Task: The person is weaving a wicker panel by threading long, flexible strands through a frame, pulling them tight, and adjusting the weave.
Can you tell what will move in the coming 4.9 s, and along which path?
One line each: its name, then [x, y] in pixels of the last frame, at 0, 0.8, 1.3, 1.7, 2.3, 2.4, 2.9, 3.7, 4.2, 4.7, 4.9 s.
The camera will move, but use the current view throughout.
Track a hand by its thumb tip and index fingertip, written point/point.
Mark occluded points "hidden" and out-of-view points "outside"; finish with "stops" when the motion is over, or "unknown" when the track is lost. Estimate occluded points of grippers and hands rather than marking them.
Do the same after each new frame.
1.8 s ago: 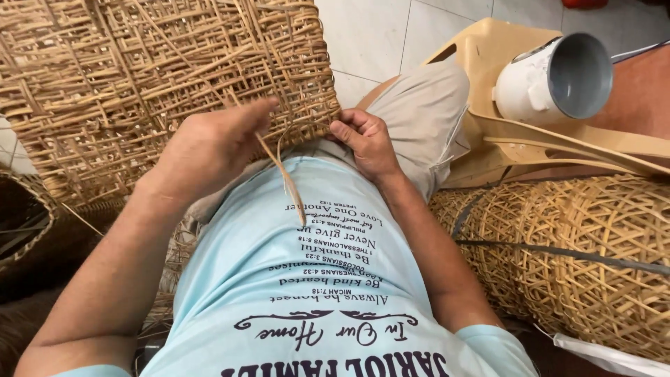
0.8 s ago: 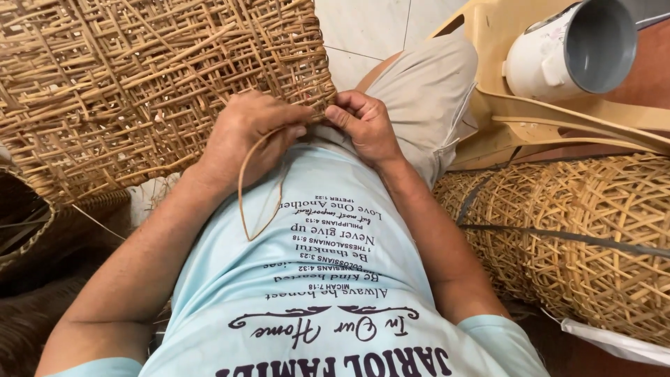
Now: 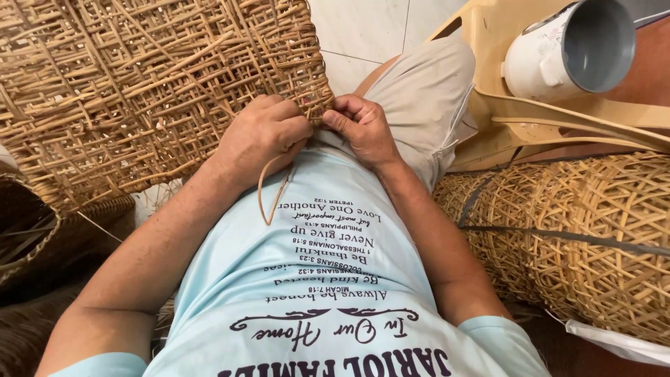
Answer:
long flexible wicker strand: [262, 204] [282, 189] [286, 190] [286, 191] [288, 188] [288, 188] [287, 185] [288, 181] stops
left hand: [313, 132]/[298, 136] [318, 130]/[311, 129] [319, 135]/[306, 117] [318, 134]/[307, 98] [325, 133]/[311, 100] [328, 134]/[311, 100] [325, 136]/[309, 102] [323, 135]/[305, 94] [322, 135]/[307, 101] [324, 129]/[308, 101] [317, 126]/[309, 103]

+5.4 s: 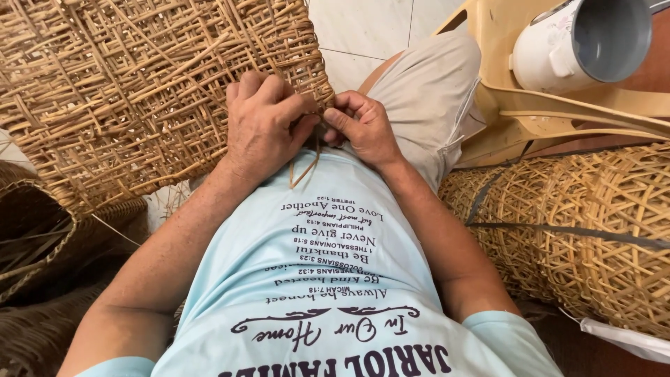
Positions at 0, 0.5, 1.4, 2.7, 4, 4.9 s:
left hand: [315, 111]/[308, 108] [317, 116]/[308, 118] [321, 121]/[313, 120] [317, 116]/[310, 114] [318, 114]/[310, 101] [321, 114]/[304, 102]

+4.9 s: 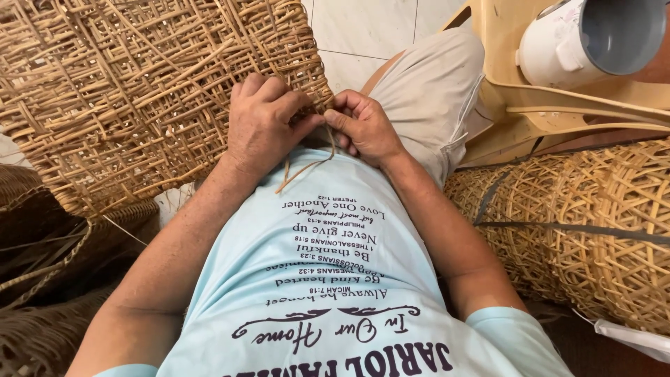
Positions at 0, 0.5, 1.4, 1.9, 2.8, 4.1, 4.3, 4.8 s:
left hand: [322, 116]/[306, 104] [323, 116]/[311, 101] [325, 113]/[319, 97] [322, 113]/[310, 103] stops
right hand: [325, 114]/[328, 114] [323, 112]/[325, 111] [325, 110]/[326, 109] [325, 111]/[326, 109] [325, 115]/[328, 113] [322, 131]/[326, 110] stops

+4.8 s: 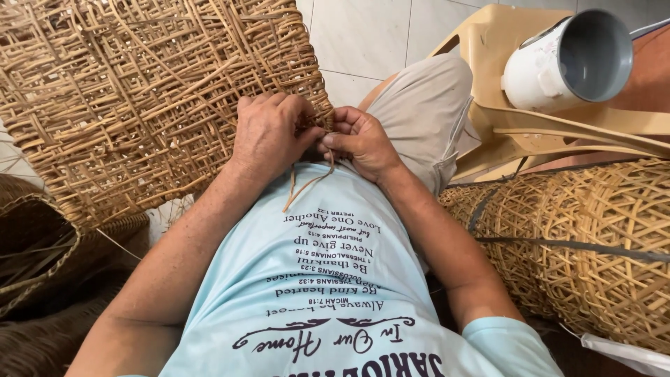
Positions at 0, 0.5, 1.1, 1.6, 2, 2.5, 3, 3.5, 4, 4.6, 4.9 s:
long flexible wicker strand: [293, 199] [295, 203] [295, 204] [296, 204] [295, 206] [294, 211] [290, 209] [289, 204] [297, 207] [295, 212] [294, 213]
left hand: [318, 134]/[306, 115] [315, 131]/[304, 115] [312, 123]/[301, 118] [304, 116]/[298, 114] [292, 126]/[296, 118] [306, 132]/[296, 118] [315, 134]/[304, 120] [316, 130]/[306, 119] [310, 107]/[301, 113] [312, 106]/[298, 112] [317, 104]/[301, 107]

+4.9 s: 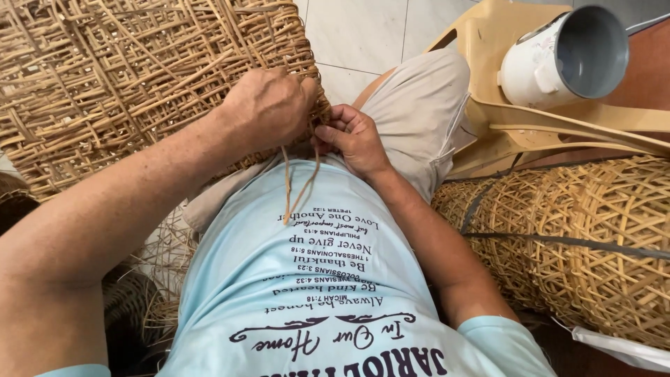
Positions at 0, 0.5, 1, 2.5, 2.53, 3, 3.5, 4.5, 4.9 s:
long flexible wicker strand: [289, 209] [284, 151] [295, 129] [323, 69] [323, 70] [300, 151] [272, 69] [289, 135] [291, 137]
left hand: [312, 97]/[296, 101] [256, 47]/[259, 21] [298, 148]/[294, 143] [323, 70]/[284, 25] [328, 75]/[291, 30] unknown

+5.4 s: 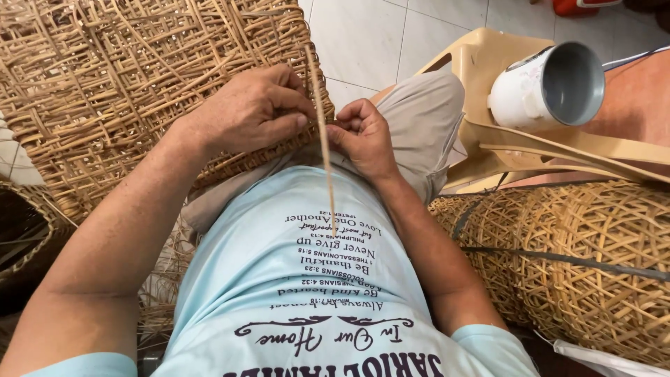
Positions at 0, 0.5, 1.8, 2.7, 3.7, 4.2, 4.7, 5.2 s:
long flexible wicker strand: [322, 136] [301, 121] [286, 83] [282, 70] [281, 70] [282, 65] [283, 69] [278, 62]
left hand: [306, 121]/[315, 118] [295, 96]/[301, 65] [277, 40]/[267, 52] [274, 25]/[269, 36] [270, 18]/[265, 37] [274, 21]/[266, 32] [276, 26]/[271, 39] [271, 16]/[262, 33]
right hand: [323, 129]/[342, 119] [323, 136]/[320, 134] [318, 138]/[324, 138] [337, 125]/[322, 123] [327, 137]/[318, 120] [333, 139]/[318, 120] [328, 142]/[315, 117] [326, 140]/[312, 120]

